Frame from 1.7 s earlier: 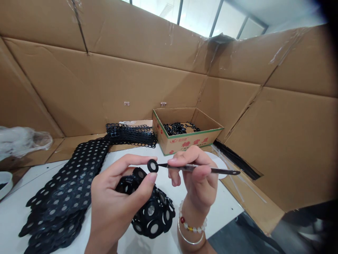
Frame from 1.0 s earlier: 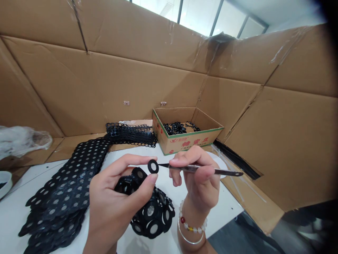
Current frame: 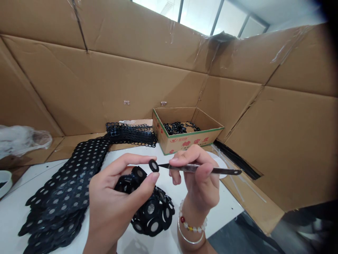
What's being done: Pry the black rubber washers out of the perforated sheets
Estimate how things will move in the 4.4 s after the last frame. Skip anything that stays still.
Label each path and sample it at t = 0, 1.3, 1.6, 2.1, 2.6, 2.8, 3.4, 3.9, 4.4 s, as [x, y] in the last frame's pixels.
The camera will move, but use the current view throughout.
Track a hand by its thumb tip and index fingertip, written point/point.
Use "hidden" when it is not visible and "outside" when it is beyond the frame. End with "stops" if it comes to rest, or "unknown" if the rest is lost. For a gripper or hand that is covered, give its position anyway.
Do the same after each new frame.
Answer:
metal tweezers: [201, 169] [195, 135] [196, 167] [172, 161] [174, 164] [174, 164] [172, 162] [175, 167] [175, 166]
black perforated rubber washer sheet: [149, 205] [149, 191] [133, 169] [122, 168] [125, 169] [124, 170] [119, 167] [126, 168] [123, 169]
left hand: [153, 168]/[152, 162] [151, 161]/[145, 159] [126, 152]/[120, 147] [123, 153]/[106, 144] [126, 156]/[108, 148] [126, 155]/[108, 148] [126, 158]/[105, 154] [127, 156]/[112, 146] [125, 157]/[106, 149]
right hand: [204, 163]/[173, 161] [191, 123]/[189, 120] [180, 137]/[171, 162] [147, 152]/[149, 154] [149, 153]/[149, 152] [153, 151]/[149, 154] [152, 150]/[147, 155] [152, 154]/[150, 157] [153, 153]/[151, 155]

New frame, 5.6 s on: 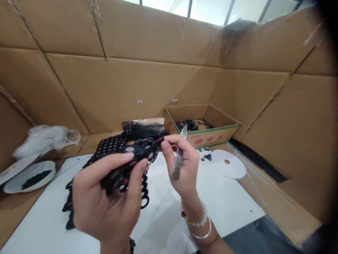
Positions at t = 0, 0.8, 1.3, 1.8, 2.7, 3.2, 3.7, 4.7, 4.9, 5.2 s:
metal tweezers: [180, 153] [180, 156] [179, 158] [175, 160] [173, 179] [175, 172] hidden hidden hidden [155, 161]
black perforated rubber washer sheet: [133, 161] [134, 160] [136, 158] [137, 155] [124, 166] [122, 167] [115, 163] [123, 152] [126, 151] [137, 152]
left hand: [146, 161]/[125, 156] [137, 148]/[116, 140] [129, 143]/[122, 139] [130, 139]/[123, 137] [100, 153]/[106, 140] [103, 148]/[103, 143] [110, 163]/[92, 143] [132, 150]/[108, 130] [135, 150]/[116, 131] [139, 151]/[129, 133]
right hand: [162, 143]/[158, 146] [162, 143]/[160, 153] [160, 145]/[157, 154] [154, 151]/[149, 153] [145, 172]/[143, 181] [154, 159]/[153, 168] unknown

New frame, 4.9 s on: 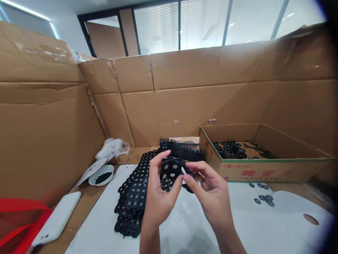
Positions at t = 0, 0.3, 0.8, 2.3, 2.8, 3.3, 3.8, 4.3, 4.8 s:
black perforated rubber washer sheet: [173, 174] [183, 177] [191, 180] [131, 177] [130, 193] [160, 186] [168, 189] [173, 190] [174, 186]
left hand: [180, 173]/[166, 153] [183, 175]/[177, 157] [188, 185]/[195, 170] [124, 170]/[121, 164] [121, 173]/[115, 167] [160, 168]/[151, 162] [163, 169]/[150, 162] [170, 171]/[154, 159] [172, 170]/[158, 160]
right hand: [184, 174]/[186, 166] [194, 169]/[195, 173] [204, 170]/[203, 175] unknown

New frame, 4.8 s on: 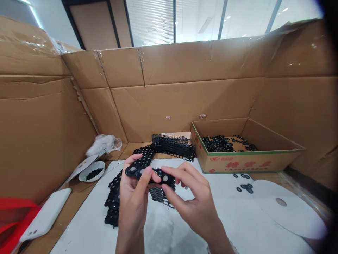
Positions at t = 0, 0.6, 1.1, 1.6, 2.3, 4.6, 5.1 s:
black perforated rubber washer sheet: [153, 179] [159, 192] [91, 197] [90, 197] [156, 171] [144, 182] [150, 184]
left hand: [151, 165]/[140, 156] [158, 171]/[152, 158] [46, 184]/[52, 180] [59, 191]/[76, 171] [162, 169]/[154, 162] unknown
right hand: [167, 184]/[162, 169] [180, 215]/[178, 235] unknown

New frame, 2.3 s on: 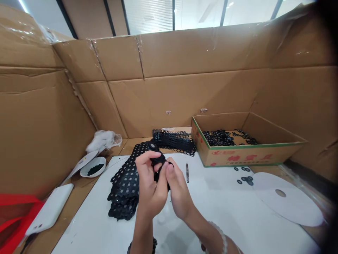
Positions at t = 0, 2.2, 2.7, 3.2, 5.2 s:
black perforated rubber washer sheet: [160, 166] [148, 176] [154, 178] [168, 175] [170, 180]
right hand: [167, 163]/[158, 173] [148, 219]/[138, 191] [166, 190]/[154, 174] [167, 187]/[154, 185] [192, 174]/[193, 180]

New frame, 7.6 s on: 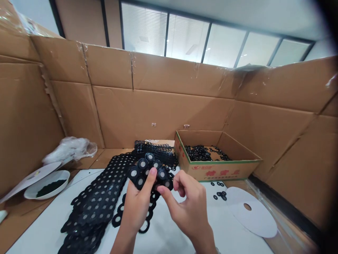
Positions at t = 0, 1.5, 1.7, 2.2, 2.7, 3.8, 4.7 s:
black perforated rubber washer sheet: [148, 179] [169, 213] outside outside outside outside [153, 237]
left hand: [155, 168]/[153, 166] [176, 207]/[171, 205] outside/[174, 237] outside/[173, 241] [159, 216]/[160, 220] [164, 199]/[157, 241] [165, 205]/[159, 220]
right hand: [161, 184]/[176, 195] [200, 198]/[181, 220] [214, 228]/outside [209, 223]/outside outside outside [191, 239]/outside

